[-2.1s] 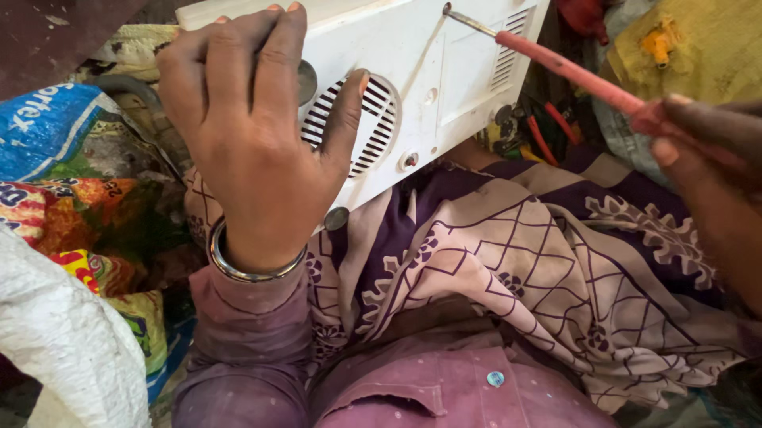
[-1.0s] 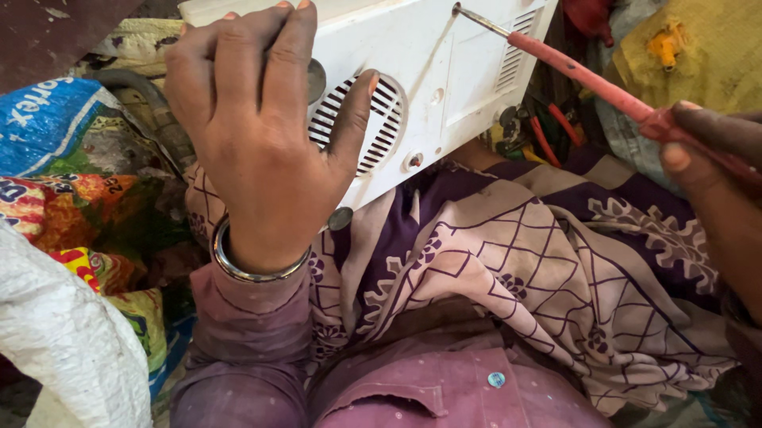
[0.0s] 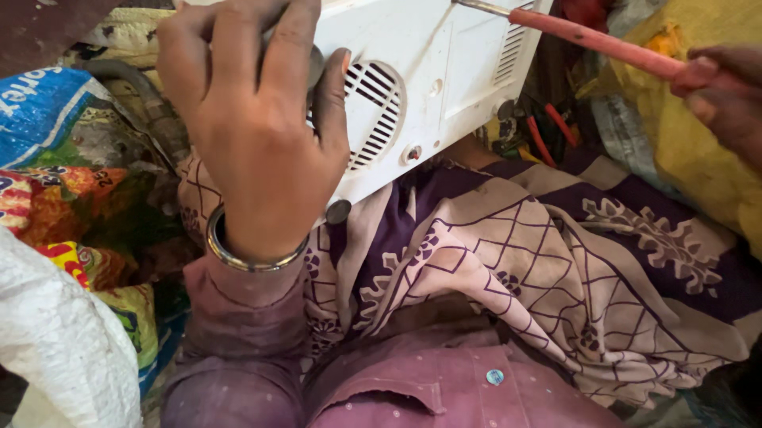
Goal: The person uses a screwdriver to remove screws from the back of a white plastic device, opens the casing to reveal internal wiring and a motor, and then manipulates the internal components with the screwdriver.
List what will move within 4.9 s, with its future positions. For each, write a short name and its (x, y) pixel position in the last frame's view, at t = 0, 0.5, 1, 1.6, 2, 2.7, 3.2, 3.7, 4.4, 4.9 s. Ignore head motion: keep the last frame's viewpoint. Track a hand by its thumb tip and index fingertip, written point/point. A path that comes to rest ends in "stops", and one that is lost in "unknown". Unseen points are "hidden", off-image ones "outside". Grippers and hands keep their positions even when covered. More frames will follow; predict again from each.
white plastic appliance: (391, 81) (386, 87) (387, 92) (387, 95) (383, 100) (387, 97) (406, 89) (404, 89) (417, 17) (428, 31)
red-handled screwdriver: (643, 59) (628, 68) (635, 91) (640, 69) (639, 96) (640, 85) (656, 95) (672, 105) outside hidden
left hand: (325, 86)/(312, 14) (328, 79)/(302, 26) (333, 78)/(308, 29) (338, 85)/(314, 25) (336, 87)/(317, 37) (343, 83)/(319, 40) (354, 87)/(338, 37) (365, 74)/(351, 20) outside outside
right hand: (682, 99)/(676, 96) (664, 82)/(645, 86) (654, 93)/(649, 50) (674, 94)/(669, 52) (694, 121)/(688, 78) (695, 126)/(687, 93) (693, 141)/(681, 112) (715, 136)/(718, 109) outside outside

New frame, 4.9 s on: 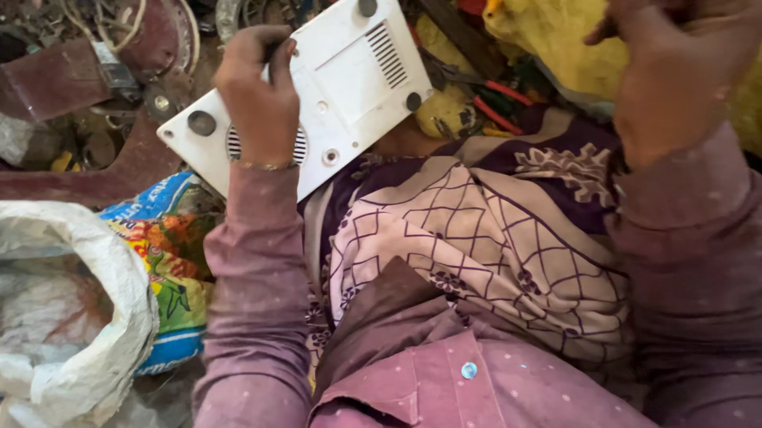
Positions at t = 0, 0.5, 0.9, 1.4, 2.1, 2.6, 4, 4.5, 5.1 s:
white plastic appliance: (307, 101) (307, 136) (307, 136) (307, 136) (298, 114) (285, 152) (289, 151) (285, 157) (283, 158)
red-handled screwdriver: hidden hidden hidden hidden (474, 52) (509, 80) (451, 147) (428, 122) (438, 139)
left hand: (286, 43)/(282, 36) (186, 220)/(199, 206) (255, 254)/(248, 252) (183, 163)/(170, 149) (369, 48)/(358, 8) (372, 122)/(398, 56) (375, 120)/(399, 61) (377, 122)/(401, 59) (378, 121)/(404, 57)
right hand: (630, 3)/(615, 22) (598, 82)/(603, 107) (576, 71)/(555, 78) (554, 58)/(538, 62) (492, 86)/(497, 45) (523, 98)/(529, 64) (465, 191)/(481, 155) (440, 185)/(432, 131) (476, 207)/(451, 159)

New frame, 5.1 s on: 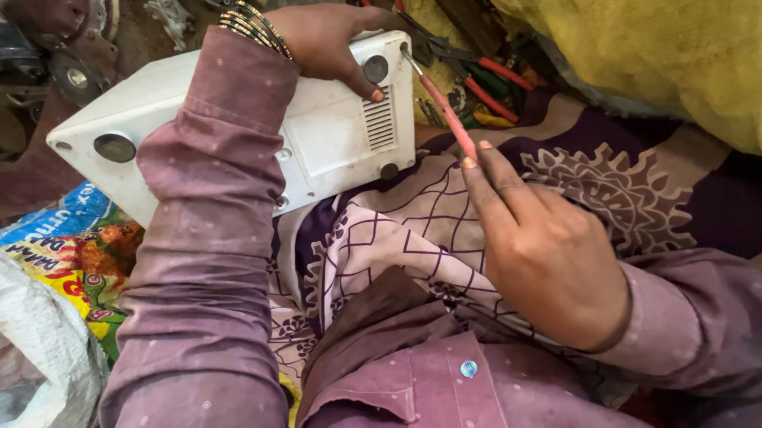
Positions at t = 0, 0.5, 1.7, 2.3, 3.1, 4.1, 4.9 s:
white plastic appliance: (256, 140) (256, 142) (259, 141) (242, 139) (252, 124) (258, 122) (254, 127)
red-handled screwdriver: (461, 134) (463, 134) (470, 126) (483, 79) (525, 72) (514, 91) (521, 87)
left hand: (373, 101)/(402, 22) (372, 102)/(398, 25) (377, 104)/(404, 29) (370, 100)/(400, 23) (372, 86)/(397, 5) stops
right hand: (503, 216)/(477, 160) (503, 210)/(481, 150) (496, 185)/(487, 131) (526, 113)/(509, 87) (547, 72)/(564, 24) (552, 107)/(532, 130) (531, 123)/(548, 65)

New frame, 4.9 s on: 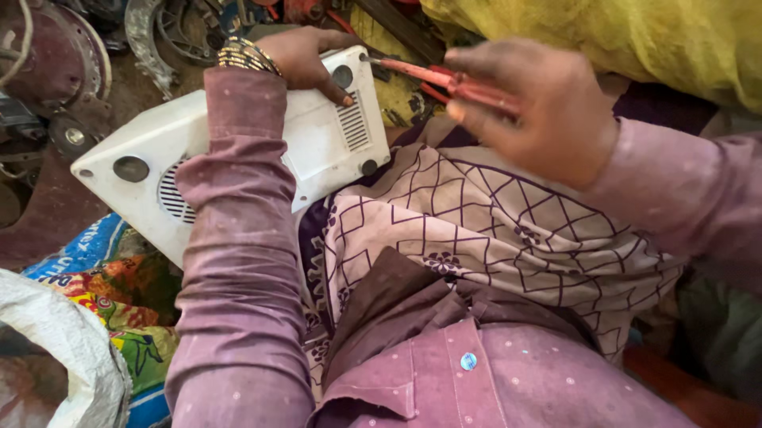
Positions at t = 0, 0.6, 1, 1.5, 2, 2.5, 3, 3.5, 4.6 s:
white plastic appliance: (240, 152) (238, 151) (239, 152) (239, 151) (239, 149) (235, 149) (237, 135) (237, 135) (238, 148)
red-handled screwdriver: (445, 80) (430, 82) (443, 74) (448, 71) (440, 61) (451, 68) (425, 85) (448, 80) (501, 32)
left hand: (342, 105)/(356, 40) (341, 102)/(356, 40) (341, 104)/(356, 42) (338, 103)/(355, 41) (339, 101)/(354, 40) (336, 103)/(352, 39) (399, 95)/(409, 55) (425, 85)/(431, 55) (360, 63)/(354, 57)
right hand: (459, 107)/(463, 59) (460, 116)/(426, 88) (487, 103)/(467, 72) (493, 85)/(473, 66) (484, 81)/(465, 66) (478, 86)/(477, 68) (451, 111)/(437, 84) (468, 113)/(466, 87) (534, 69)/(555, 35)

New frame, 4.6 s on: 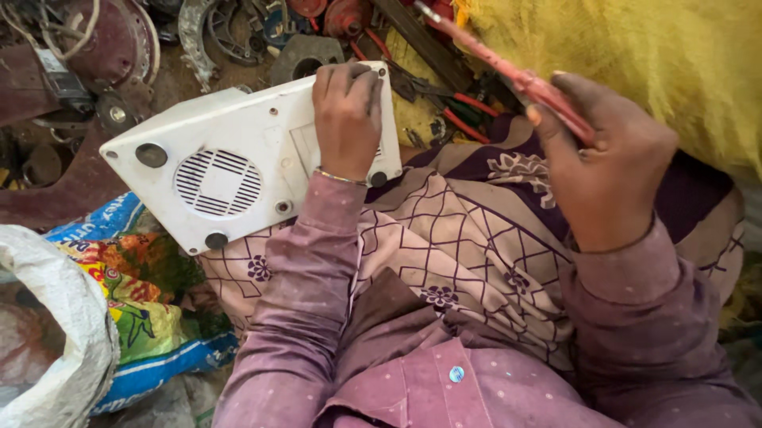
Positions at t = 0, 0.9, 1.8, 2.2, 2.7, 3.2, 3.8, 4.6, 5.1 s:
red-handled screwdriver: (510, 71) (513, 78) (481, 107) (477, 110) (476, 105) (473, 105) (468, 110) stops
left hand: (379, 81)/(373, 75) (390, 65)/(378, 58) (379, 92)/(375, 54) stops
right hand: (539, 109)/(562, 79) (536, 104)/(555, 73) (507, 137)/(519, 101) (517, 130)/(506, 112) (525, 123)/(502, 112) (525, 124)/(496, 107) (516, 136)/(489, 113) stops

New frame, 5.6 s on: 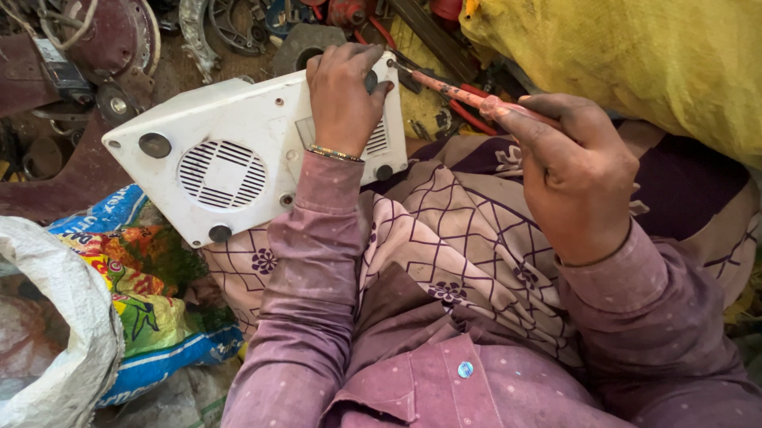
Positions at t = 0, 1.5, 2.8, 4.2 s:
white plastic appliance: (258, 147) (256, 145) (232, 167) (233, 173)
red-handled screwdriver: (479, 103) (476, 118) (647, 70) (554, 109)
left hand: (388, 85)/(381, 48) (464, 106)/(454, 85) (350, 248)/(303, 171) (305, 194)/(219, 142)
right hand: (523, 128)/(505, 107) (488, 152)/(497, 109) (648, 143)/(638, 103) (528, 151)/(518, 159)

